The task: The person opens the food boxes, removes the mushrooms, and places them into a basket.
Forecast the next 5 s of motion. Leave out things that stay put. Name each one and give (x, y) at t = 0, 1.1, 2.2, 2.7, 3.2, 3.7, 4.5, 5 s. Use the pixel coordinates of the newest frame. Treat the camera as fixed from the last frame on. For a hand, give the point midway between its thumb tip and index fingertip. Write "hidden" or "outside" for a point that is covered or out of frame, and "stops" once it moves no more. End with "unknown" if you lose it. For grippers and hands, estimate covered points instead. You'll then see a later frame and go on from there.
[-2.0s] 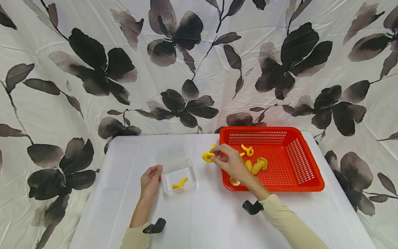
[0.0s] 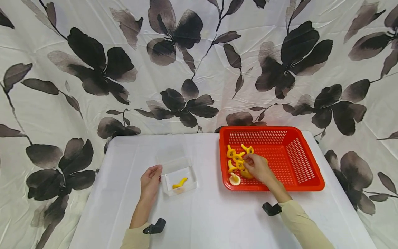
yellow chanterelle mushroom: (180, 183) (180, 183) (180, 183) (180, 183) (178, 184) (175, 185) (179, 179) (188, 170)
right hand: (237, 161) (212, 153) (181, 164) (170, 175) (169, 184) (171, 183) (175, 176) (185, 169)

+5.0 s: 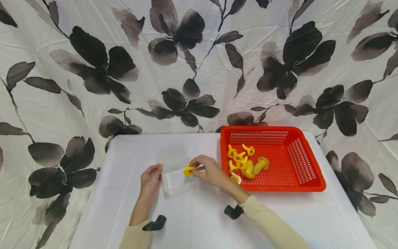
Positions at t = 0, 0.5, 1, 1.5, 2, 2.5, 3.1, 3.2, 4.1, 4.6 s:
yellow chanterelle mushroom: (189, 170) (202, 161) (223, 155) (245, 153) (250, 157) stops
left hand: (157, 165) (157, 165) (157, 165) (157, 165) (157, 165) (157, 165) (155, 164) (153, 164) (141, 159) (140, 156)
right hand: (185, 169) (198, 162) (220, 156) (238, 156) (246, 157) (249, 156) (253, 156) (256, 155) (282, 152) (286, 151)

